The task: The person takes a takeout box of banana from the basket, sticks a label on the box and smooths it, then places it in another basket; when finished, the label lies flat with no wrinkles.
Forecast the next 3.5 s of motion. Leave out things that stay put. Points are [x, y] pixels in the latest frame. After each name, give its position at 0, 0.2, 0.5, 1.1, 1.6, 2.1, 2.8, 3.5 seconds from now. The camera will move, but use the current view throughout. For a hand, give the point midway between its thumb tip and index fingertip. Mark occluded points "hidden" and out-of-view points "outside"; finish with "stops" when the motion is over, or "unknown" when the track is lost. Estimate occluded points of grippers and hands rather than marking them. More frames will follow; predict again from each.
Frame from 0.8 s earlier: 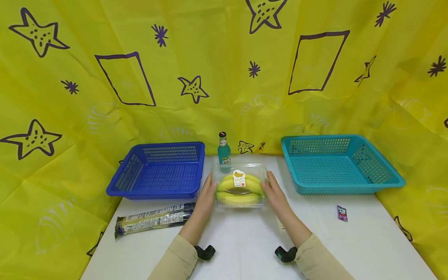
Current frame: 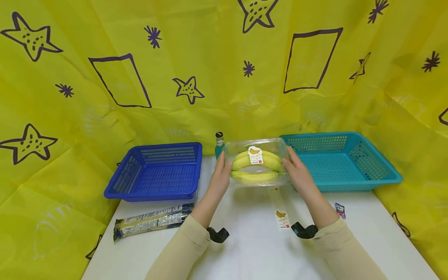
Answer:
clear plastic box of bananas: [256, 163] [265, 158] [279, 151] [304, 148] [317, 150] [324, 159] [321, 163] hidden
left hand: [230, 155] [238, 149] [253, 142] [278, 139] [294, 145] [305, 156] unknown
right hand: [290, 151] [299, 145] [314, 139] [339, 133] [351, 137] [356, 146] [353, 150] unknown

